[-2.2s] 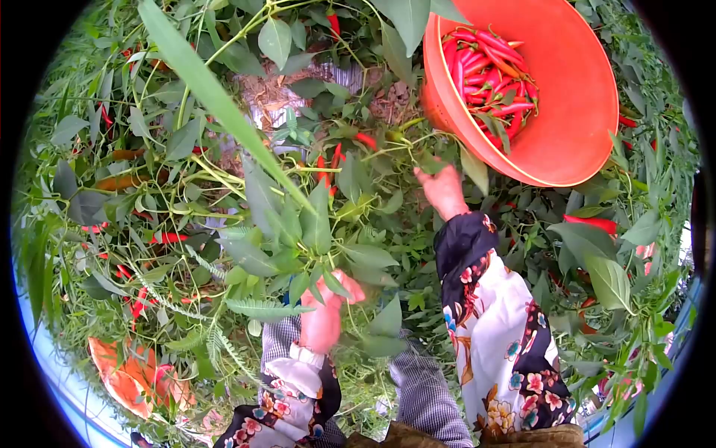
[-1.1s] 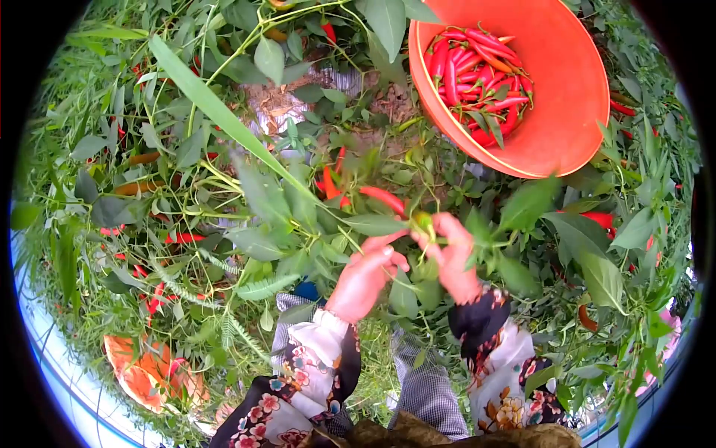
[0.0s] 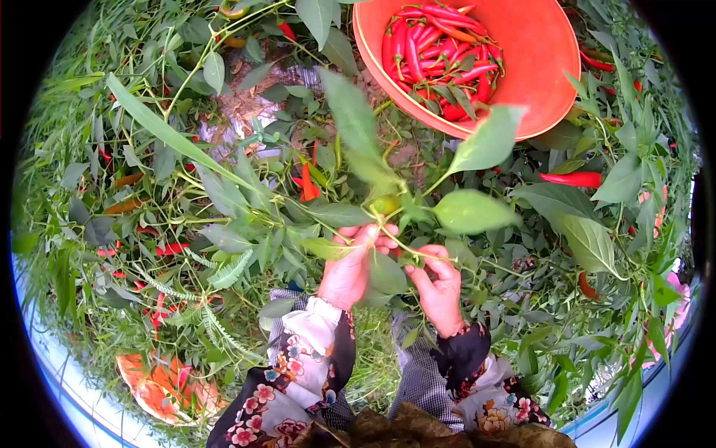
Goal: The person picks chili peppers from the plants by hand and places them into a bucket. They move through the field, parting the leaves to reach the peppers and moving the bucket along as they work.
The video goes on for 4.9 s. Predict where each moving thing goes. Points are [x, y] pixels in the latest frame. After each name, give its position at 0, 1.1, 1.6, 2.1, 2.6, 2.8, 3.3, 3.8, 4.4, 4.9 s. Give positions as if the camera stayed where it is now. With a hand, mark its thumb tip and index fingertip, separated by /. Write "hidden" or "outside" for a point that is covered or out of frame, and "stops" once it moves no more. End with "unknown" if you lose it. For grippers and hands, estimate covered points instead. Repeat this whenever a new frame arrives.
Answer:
leafy pepper plant branch: [386, 227] [358, 298] [307, 365] [302, 365] [291, 371] [288, 374] [279, 368] [306, 364] [298, 362] [308, 358]
left hand: [372, 228]/[380, 219] [342, 301]/[348, 288] [301, 357]/[308, 351] [295, 361]/[301, 355] [276, 371]/[291, 367] [274, 368]/[292, 370] [273, 354]/[294, 360] [294, 332]/[294, 333] [309, 337]/[309, 316] [298, 338]/[296, 333]
right hand: [410, 268]/[411, 255] [543, 87]/[551, 66] [309, 229]/[307, 226] [297, 276]/[298, 269] [292, 299]/[285, 287] [286, 300]/[279, 287] [285, 300]/[284, 291] [324, 341]/[328, 334] [321, 343]/[312, 330] [335, 301]/[339, 297]

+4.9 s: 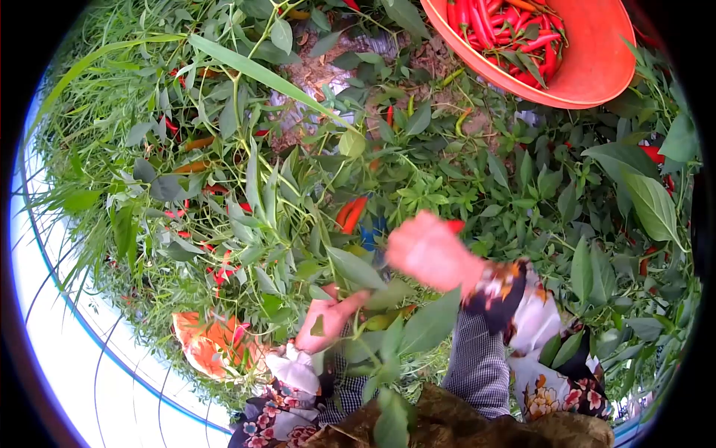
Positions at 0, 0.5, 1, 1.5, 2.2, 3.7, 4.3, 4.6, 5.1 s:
leafy pepper plant branch: [369, 319] [317, 337] [328, 331] [374, 320] [367, 284] hidden hidden hidden hidden
pepper branch with mixed chilies: hidden hidden hidden hidden hidden [396, 190] [398, 207] [403, 227] [400, 252]
pair of red chili peppers: [352, 214] [352, 214] [402, 241] [451, 278] hidden hidden hidden hidden hidden
left hand: [362, 297]/[361, 293] [327, 324]/[332, 313] [341, 321]/[347, 311] [368, 289]/[354, 274] [346, 262]/[349, 269] [365, 275]/[345, 275] [401, 283]/[401, 263] [406, 274]/[406, 254] [411, 270]/[410, 256]
right hand: [404, 262]/[409, 258] [508, 76]/[510, 56] [356, 266]/[352, 259] [385, 283]/[388, 276] [601, 138]/[611, 110] [422, 193]/[419, 183] [424, 211]/[424, 198] [424, 223]/[419, 211] [418, 296]/[405, 254]

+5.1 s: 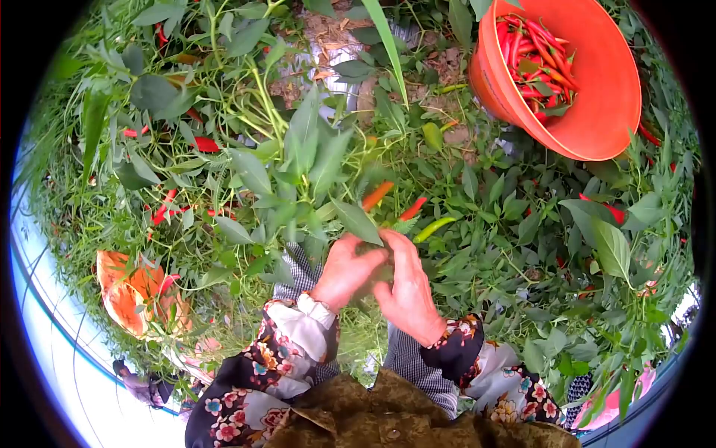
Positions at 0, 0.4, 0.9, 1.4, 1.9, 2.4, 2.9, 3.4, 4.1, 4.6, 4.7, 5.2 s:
pepper branch with mixed chilies: [378, 230] [384, 235] [381, 236] [385, 233] [382, 228] [376, 221] [359, 212] hidden hidden hidden hidden hidden
tall leafy pepper plant: hidden hidden hidden hidden hidden hidden [642, 228] [642, 228] [635, 264] [626, 269] [624, 275] [613, 293]
red chili pepper: [413, 208] [411, 217] [432, 217] [453, 216] [454, 226] [456, 237] [489, 281] hidden hidden hidden hidden hidden
left hand: [383, 250]/[382, 237] [381, 247]/[374, 240] [384, 246]/[376, 242] [386, 247]/[384, 234] [387, 251]/[385, 241] [388, 253]/[381, 238] [373, 246]/[366, 234] [330, 254]/[338, 241] [194, 374]/[198, 372] [203, 384]/[205, 378] [206, 379]/[208, 372] [151, 311]/[158, 307]
right hand: [388, 277]/[388, 232] [421, 225]/[417, 212] [404, 240]/[402, 231] [405, 248]/[403, 240] [400, 247]/[399, 242] [393, 255]/[396, 248] [379, 282]/[373, 269] [571, 340]/[592, 324] [591, 387]/[594, 388] [584, 399]/[586, 401] [582, 402]/[584, 404] [576, 411]/[578, 410]

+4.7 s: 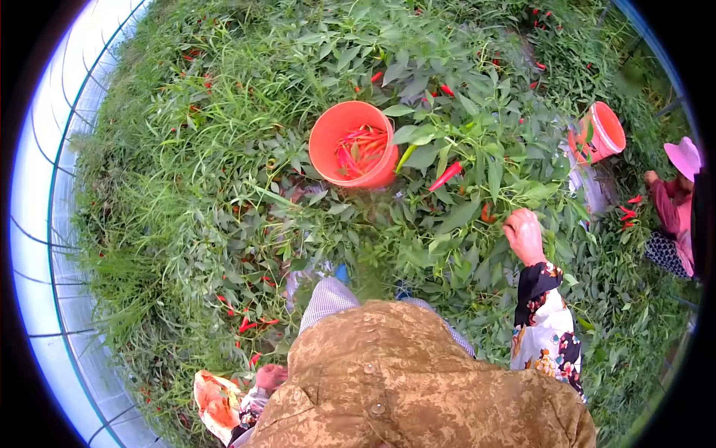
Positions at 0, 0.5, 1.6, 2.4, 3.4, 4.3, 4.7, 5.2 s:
tall leafy pepper plant: [481, 166] [482, 179] [472, 182] [450, 174] [532, 204] [547, 221] [552, 205] [550, 224]
long red chili pepper: [446, 176] [446, 176] hidden hidden [322, 127] hidden hidden hidden
left hand: [278, 364]/[281, 366] [247, 319]/[251, 319] [442, 144]/[442, 142] [427, 169]/[429, 167] [348, 77]/[350, 76] [474, 172]/[467, 156] [509, 155]/[499, 156] [533, 204]/[541, 174]
right hand: [507, 228]/[509, 226] [499, 233]/[501, 232] [478, 244]/[481, 242] [438, 189]/[450, 182] [526, 191]/[523, 195] [536, 202]/[534, 204] [532, 174]/[530, 178] [525, 229]/[526, 225]

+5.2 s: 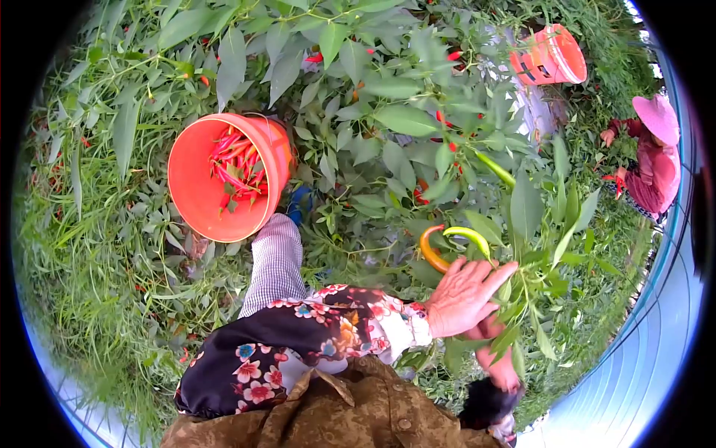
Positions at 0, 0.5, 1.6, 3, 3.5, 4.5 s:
tall leafy pepper plant: [509, 269] [465, 301] [419, 261] stops
handful of red chili peppers: hidden hidden [407, 203] [374, 214] [412, 206] hidden
left hand: [490, 307]/[511, 261] [464, 336]/[478, 316] [403, 201]/[404, 198] [422, 203]/[418, 204] [416, 189]/[419, 183] [415, 218]/[416, 211]
right hand: [474, 329]/[476, 311] [432, 209]/[428, 205] [437, 218]/[440, 213] [432, 191]/[432, 198] [428, 188]/[429, 198] [426, 219]/[420, 214]

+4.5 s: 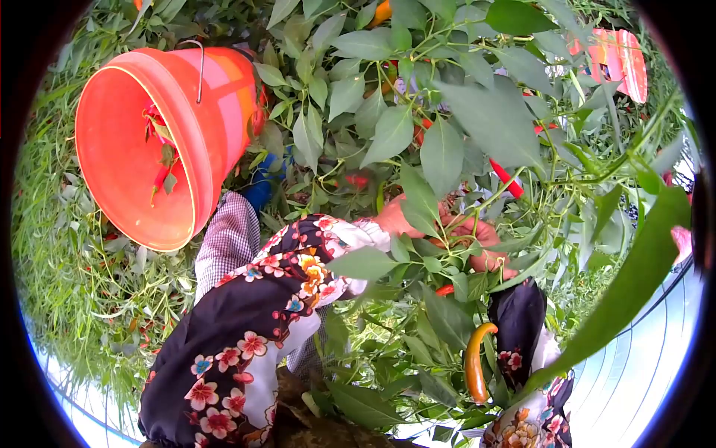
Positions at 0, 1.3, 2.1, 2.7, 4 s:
tall leafy pepper plant: [447, 347] [447, 347] [447, 347] [447, 347] [426, 246]
left hand: [436, 232]/[438, 219] [436, 230]/[446, 216] [470, 179]/[464, 166] [459, 181]/[455, 170] [165, 236]/[185, 234]
right hand: [452, 237]/[443, 225] [538, 240]/[535, 238] [527, 228]/[530, 219] [560, 290]/[567, 282] [351, 429]/[348, 425]

